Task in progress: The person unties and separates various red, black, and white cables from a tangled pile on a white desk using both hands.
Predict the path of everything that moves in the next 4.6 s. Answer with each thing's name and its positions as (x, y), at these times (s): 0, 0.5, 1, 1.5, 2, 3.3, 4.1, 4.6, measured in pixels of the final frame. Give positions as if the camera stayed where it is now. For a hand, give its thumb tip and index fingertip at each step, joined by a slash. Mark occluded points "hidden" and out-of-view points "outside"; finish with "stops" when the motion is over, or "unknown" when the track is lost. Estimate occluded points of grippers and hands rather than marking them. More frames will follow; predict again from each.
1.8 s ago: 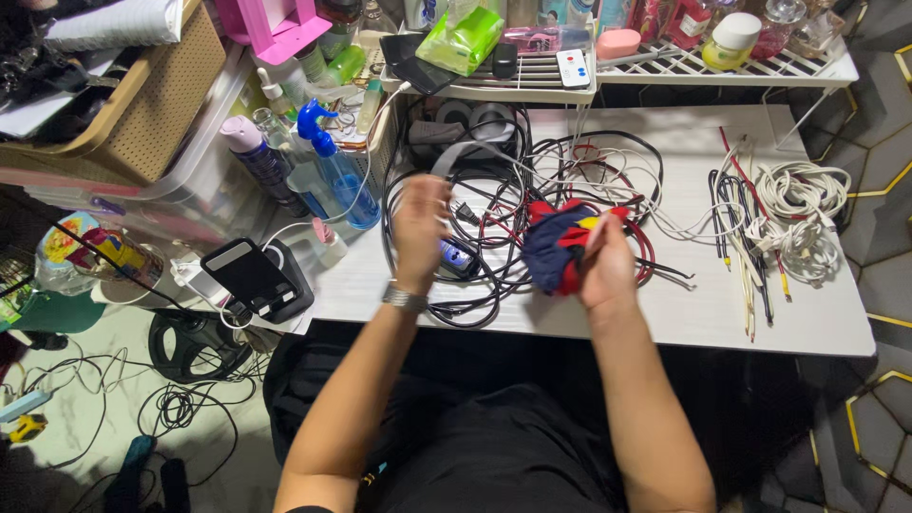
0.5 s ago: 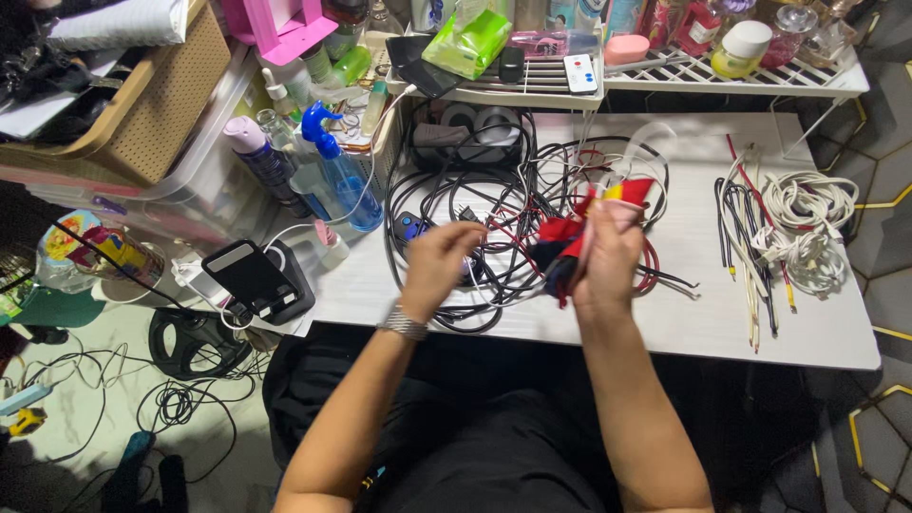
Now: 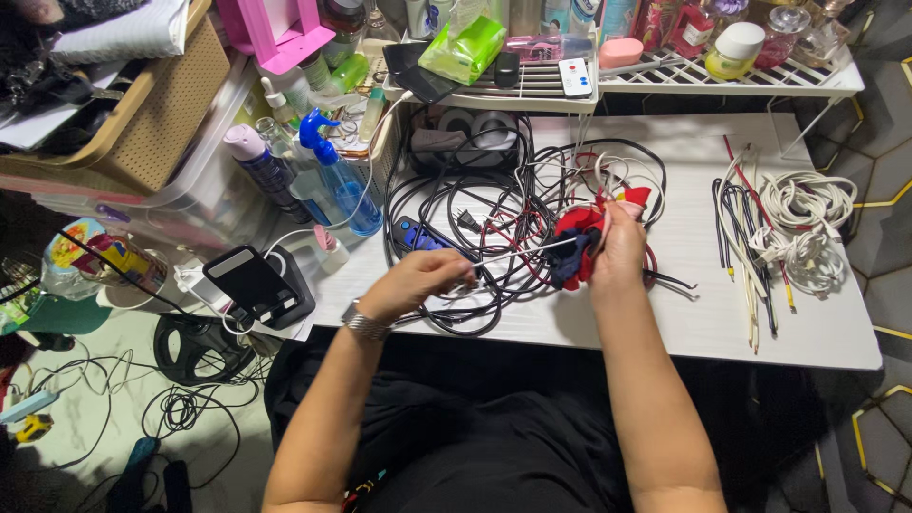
red, navy and yellow cloth: (581, 242) (649, 230) (599, 238) (529, 278) (658, 217) (636, 243) (546, 239) (614, 255)
thin white cable: (530, 251) (503, 228) (473, 162) (502, 160) (519, 196) (497, 244) (521, 256) (467, 235)
left hand: (466, 263)/(472, 284) (342, 235)/(357, 249) (440, 211)/(450, 181) (488, 203)/(493, 199) (357, 214)/(363, 210) (366, 246)/(372, 238) (498, 275)/(493, 262) (333, 230)/(338, 236)
right hand: (611, 199)/(610, 197) (678, 201)/(667, 198) (642, 198)/(634, 195) (521, 253)/(516, 245) (673, 183)/(673, 176) (669, 203)/(658, 201) (589, 193)/(578, 192) (647, 206)/(632, 210)

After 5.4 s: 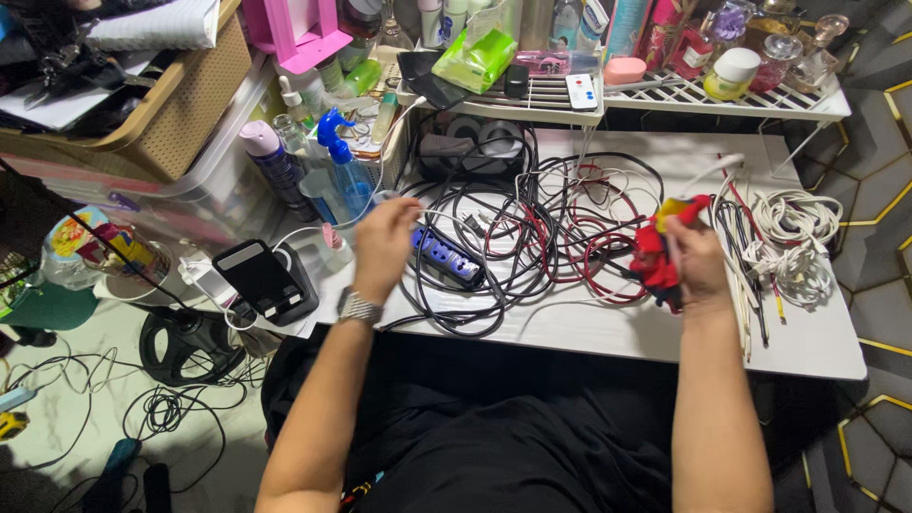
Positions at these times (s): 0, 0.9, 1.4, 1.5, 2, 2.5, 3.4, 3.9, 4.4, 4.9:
red, navy and yellow cloth: (660, 252) (550, 249) (674, 233) (689, 222) (566, 197) (569, 245) (516, 236) (684, 235) (697, 239) (606, 233)
thin white cable: (527, 261) (519, 299) (560, 203) (545, 233) (516, 231) (503, 219) (495, 228) (525, 208) (549, 223) (537, 209)
left hand: (413, 207)/(417, 202) (520, 203)/(534, 205) (444, 190)/(461, 198) (462, 206)/(475, 212) (520, 208)/(530, 195) (442, 195)/(457, 201) (512, 230)/(511, 232) (364, 201)/(369, 207) (425, 204)/(433, 195) (472, 201)/(478, 218)
right hand: (680, 212)/(667, 221) (544, 228)/(540, 230) (674, 222)/(674, 219) (697, 206)/(696, 211) (581, 190)/(570, 195) (565, 253)/(559, 251) (516, 255)/(518, 245) (685, 236)/(679, 220) (704, 240)/(697, 236) (596, 232)/(599, 244)

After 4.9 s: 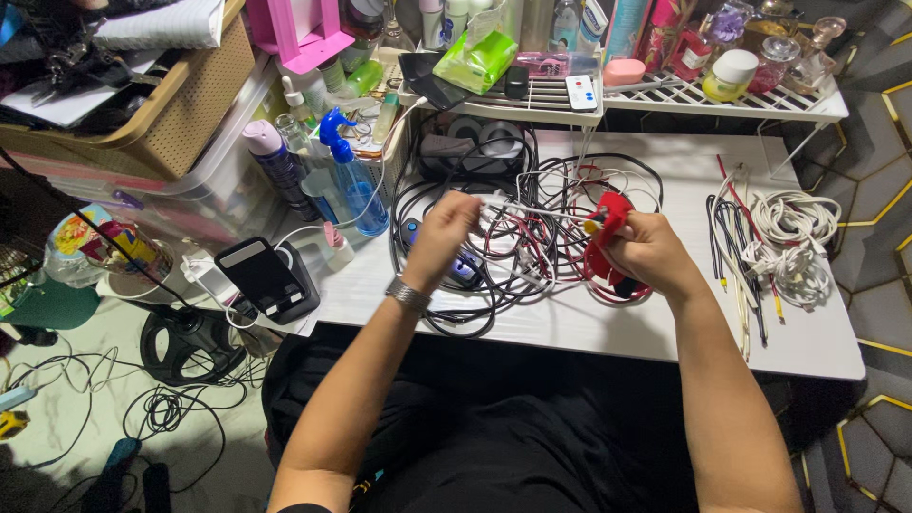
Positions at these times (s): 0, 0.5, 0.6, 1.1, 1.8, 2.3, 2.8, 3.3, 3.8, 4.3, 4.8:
red, navy and yellow cloth: (607, 235) (656, 257) (649, 263) (591, 255) (622, 269) (673, 264) (734, 255) (613, 258) (698, 208) (647, 191) (654, 237)
thin white cable: (539, 211) (524, 188) (555, 177) (496, 211) (550, 278) (545, 237) (557, 239) (541, 238) (585, 223) (587, 197) (546, 219)
left hand: (474, 202)/(480, 219) (410, 174)/(418, 173) (463, 194)/(457, 165) (572, 263)/(564, 252) (494, 294)/(496, 282) (428, 239)/(440, 234) (454, 239)/(465, 235) (439, 237)/(449, 231) (486, 249)/(489, 240) (543, 223)/(547, 227) (472, 230)/(478, 247)
right hand: (597, 234)/(599, 246) (668, 232)/(663, 228) (678, 221)/(679, 225) (629, 232)/(617, 227) (650, 237)/(658, 240) (712, 241)/(709, 242) (741, 247)/(750, 256) (613, 258)/(613, 253) (681, 205)/(684, 191) (632, 193)/(641, 180) (676, 195)/(682, 187)

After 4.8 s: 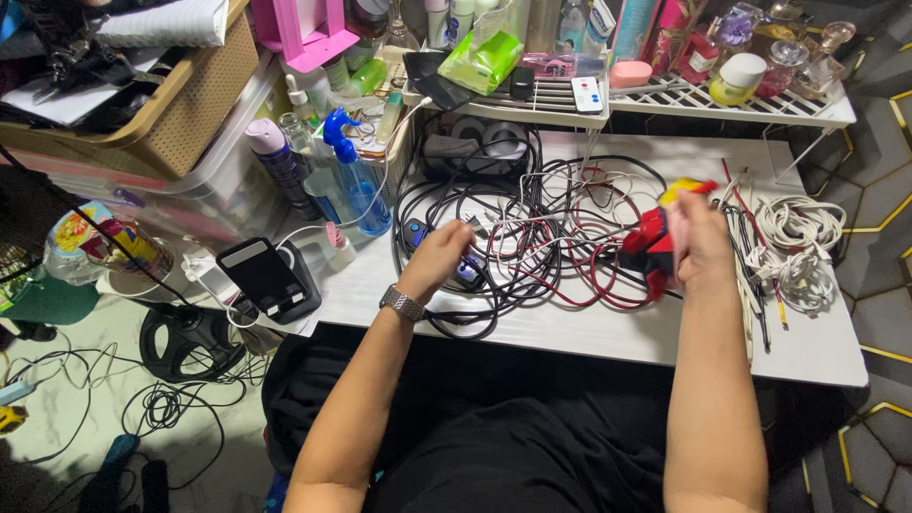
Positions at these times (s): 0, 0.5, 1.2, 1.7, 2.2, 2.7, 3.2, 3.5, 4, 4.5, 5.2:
red, navy and yellow cloth: (657, 239) (554, 235) (651, 258) (644, 271) (589, 274) (665, 269) (591, 272) (575, 281) (659, 292) (609, 249) (605, 272)
thin white cable: (549, 221) (580, 226) (528, 260) (535, 201) (545, 284) (521, 236) (541, 230) (569, 244) (504, 257) (563, 255) (481, 244)
left hand: (474, 231)/(480, 248) (555, 260)/(558, 246) (408, 258)/(412, 266) (442, 207)/(440, 204) (512, 292)/(518, 283) (377, 219)/(384, 223) (509, 225)/(510, 218) (536, 294)/(540, 282) (364, 235)/(370, 229) (527, 265)/(534, 252) (359, 221)/(372, 239)
right hand: (679, 197)/(686, 190) (580, 236)/(566, 235) (676, 228)/(674, 225) (693, 245)/(663, 231) (613, 250)/(616, 239) (702, 238)/(689, 236) (649, 242)/(627, 235) (614, 243)/(603, 242) (704, 259)/(696, 250) (672, 217)/(659, 220) (637, 237)/(626, 238)

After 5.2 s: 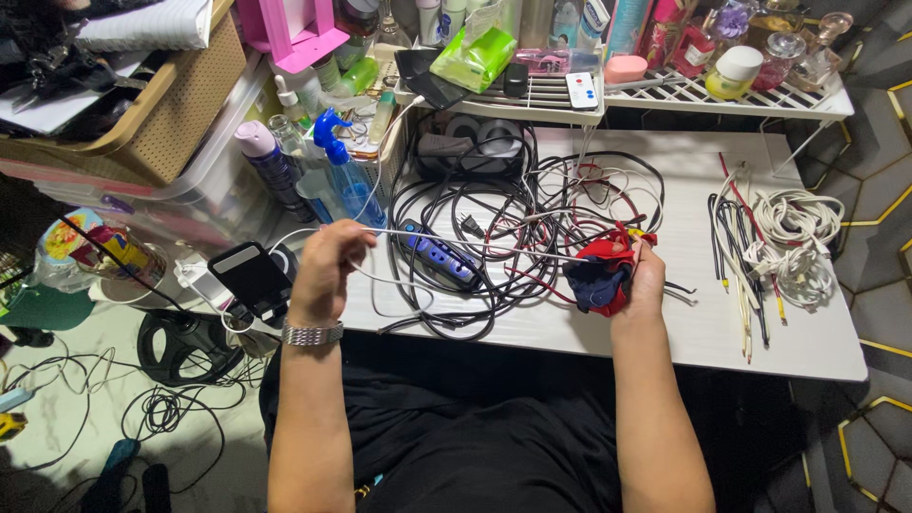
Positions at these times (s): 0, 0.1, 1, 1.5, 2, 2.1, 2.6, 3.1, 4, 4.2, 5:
red, navy and yellow cloth: (603, 271) (611, 270) (680, 248) (615, 279) (555, 276) (574, 281) (614, 265) (561, 274) (682, 249) (665, 258) (616, 264)
thin white cable: (477, 245) (469, 242) (552, 238) (523, 220) (518, 183) (521, 192) (494, 232) (550, 231) (527, 236) (560, 254) (506, 258)
left hand: (353, 225)/(367, 243) (320, 218)/(334, 233) (472, 233)/(485, 213) (493, 216)/(494, 204) (546, 281)/(562, 259) (528, 290)/(539, 274) (361, 227)/(355, 216) (526, 247)/(521, 225) (392, 234)/(397, 241) (433, 220)/(438, 221) (400, 258)/(399, 256)
right hand: (635, 235)/(623, 236) (642, 238)/(626, 239) (722, 211)/(707, 218) (653, 236)/(619, 229) (588, 247)/(574, 243) (605, 242)/(590, 242) (656, 244)/(648, 240) (603, 251)/(585, 243) (670, 234)/(687, 241) (705, 220)/(690, 224) (640, 230)/(640, 235)

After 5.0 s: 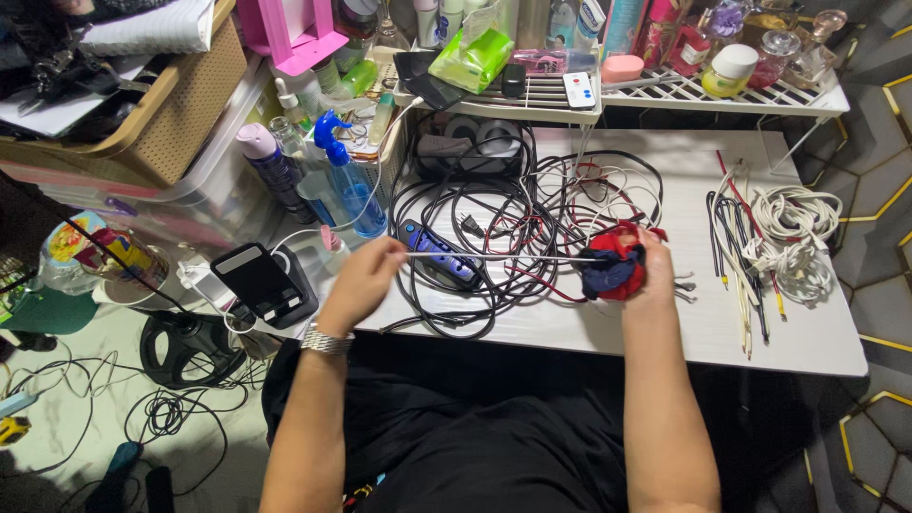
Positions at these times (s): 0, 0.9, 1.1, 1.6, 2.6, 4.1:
red, navy and yellow cloth: (616, 262) (590, 269) (611, 268) (651, 254) (579, 275) (626, 274)
thin white cable: (506, 256) (529, 262) (487, 245) (522, 161) (536, 277) (507, 258)
left hand: (401, 258)/(400, 256) (480, 267)/(483, 275) (369, 225)/(385, 232) (401, 202)/(408, 196) (482, 289)/(480, 282) (387, 253)/(394, 248)
right hand: (639, 228)/(639, 232) (624, 226)/(626, 233) (640, 230)/(641, 236) (692, 215)/(671, 225) (604, 228)/(616, 239) (666, 239)/(657, 245)

